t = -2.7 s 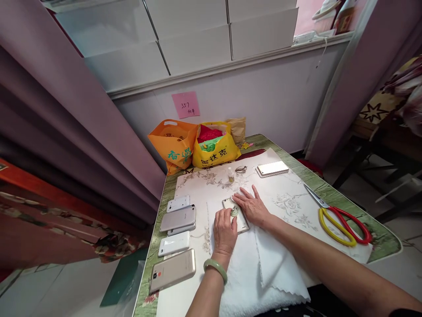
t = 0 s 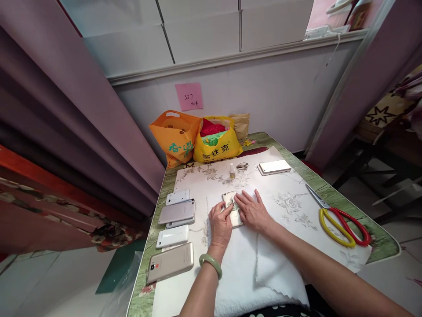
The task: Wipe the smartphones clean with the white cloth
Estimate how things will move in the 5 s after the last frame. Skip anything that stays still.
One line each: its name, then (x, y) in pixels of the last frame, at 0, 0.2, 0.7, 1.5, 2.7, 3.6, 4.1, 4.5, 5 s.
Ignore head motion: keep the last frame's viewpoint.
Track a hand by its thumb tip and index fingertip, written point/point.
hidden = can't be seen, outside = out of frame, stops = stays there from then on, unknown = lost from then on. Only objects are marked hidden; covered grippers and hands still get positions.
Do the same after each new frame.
white cloth: (255, 262) (256, 260) (255, 262) (255, 261) (256, 258) (264, 256) (260, 253) stops
left hand: (226, 214)/(233, 206) (225, 213)/(232, 205) (226, 212)/(228, 202) (221, 215)/(225, 202) (221, 214)/(226, 204) (244, 214)/(238, 212) (230, 223)/(230, 212) (245, 228)/(241, 211) (251, 238)/(245, 218)
right hand: (241, 209)/(233, 197) (243, 229)/(236, 214) (240, 206)/(234, 197) (241, 235)/(233, 223) (243, 199)/(231, 194) (261, 199)/(254, 197) (254, 190)/(250, 188) (252, 196)/(248, 198) (252, 198)/(248, 200)

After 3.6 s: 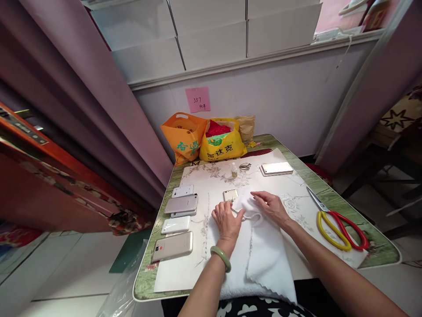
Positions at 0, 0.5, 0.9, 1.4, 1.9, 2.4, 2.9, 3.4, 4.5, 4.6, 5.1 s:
white cloth: (256, 249) (253, 247) (251, 245) (251, 245) (250, 246) (251, 245) (252, 245) (253, 249) (250, 244) (251, 242) (250, 237)
left hand: (241, 210)/(235, 208) (227, 216)/(227, 207) (241, 223)/(238, 207) (245, 232)/(241, 213) (241, 227)/(237, 209) (243, 228)/(231, 207) (238, 222)/(234, 205) (229, 216)/(219, 204) (239, 213)/(229, 198) (238, 209)/(228, 196) (240, 223)/(241, 208)
right hand: (257, 197)/(252, 195) (253, 189)/(249, 187) (250, 194)/(246, 195) (249, 196)/(246, 198) (249, 195)/(247, 197) (250, 194)/(247, 197) (241, 216)/(237, 205) (246, 203)/(248, 202) (243, 207)/(240, 200) stops

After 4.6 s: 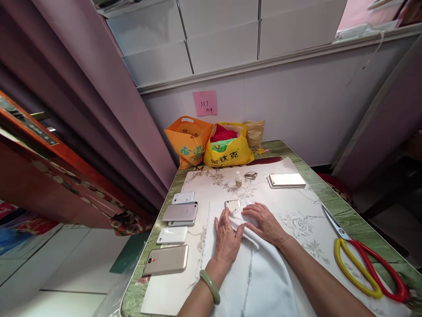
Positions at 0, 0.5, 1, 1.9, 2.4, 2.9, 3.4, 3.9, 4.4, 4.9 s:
gold smartphone with ring holder: (233, 210) (233, 213) (233, 212) (237, 225) stops
white cloth: (253, 268) (252, 263) (251, 266) (251, 274) stops
left hand: (240, 225)/(229, 209) (241, 243)/(243, 226) (234, 214)/(235, 212) (232, 222)/(238, 222) (231, 223)/(234, 225) stops
right hand: (246, 224)/(242, 215) (246, 224)/(242, 217) (241, 232)/(239, 217) (246, 223)/(239, 217) (239, 235)/(239, 212) (238, 235)/(242, 212) (235, 238)/(243, 213) (236, 235)/(247, 213) (236, 238)/(243, 214) (235, 243)/(242, 218)

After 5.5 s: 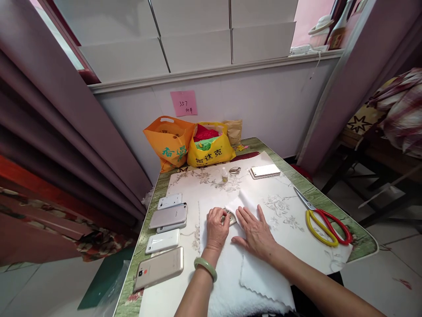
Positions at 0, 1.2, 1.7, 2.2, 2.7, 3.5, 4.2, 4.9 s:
gold smartphone with ring holder: (229, 217) (233, 215) (231, 212) (227, 207) (227, 213) (227, 208) (227, 208) (228, 212)
right hand: (232, 234)/(235, 212) (252, 209)/(247, 208) (245, 218)/(252, 227) (231, 236)/(228, 228) (235, 216)/(230, 210) (237, 233)/(228, 230) (238, 231)/(231, 230) (239, 215)/(231, 211)

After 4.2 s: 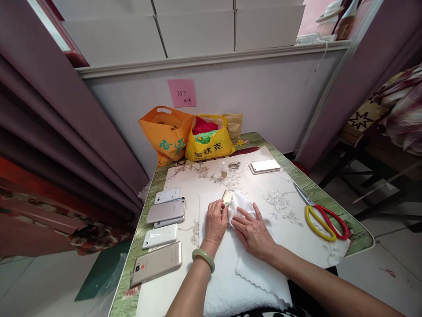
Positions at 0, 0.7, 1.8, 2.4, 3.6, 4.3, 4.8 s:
left hand: (225, 208)/(227, 210) (225, 208)/(227, 210) (228, 211)/(228, 209) (219, 207)/(224, 205) (222, 211)/(225, 204) (238, 217)/(226, 198) (234, 214)/(225, 199)
right hand: (238, 227)/(230, 225) (239, 211)/(230, 207) (235, 200)/(228, 196) (236, 232)/(227, 227) (235, 213)/(231, 201) (238, 195)/(238, 198) (241, 205)/(233, 198)

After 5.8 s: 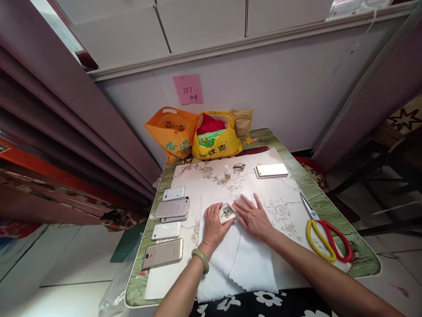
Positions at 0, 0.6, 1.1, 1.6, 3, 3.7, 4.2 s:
left hand: (231, 220)/(223, 205) (231, 220)/(222, 205) (224, 224)/(215, 207) (220, 226)/(216, 211) (226, 229)/(217, 215) (220, 227)/(218, 210) (212, 218)/(214, 220)
right hand: (235, 218)/(231, 206) (234, 220)/(230, 206) (234, 227)/(233, 210) (233, 217)/(236, 200) (238, 219)/(235, 207) (250, 203)/(246, 197) (242, 231)/(238, 227)

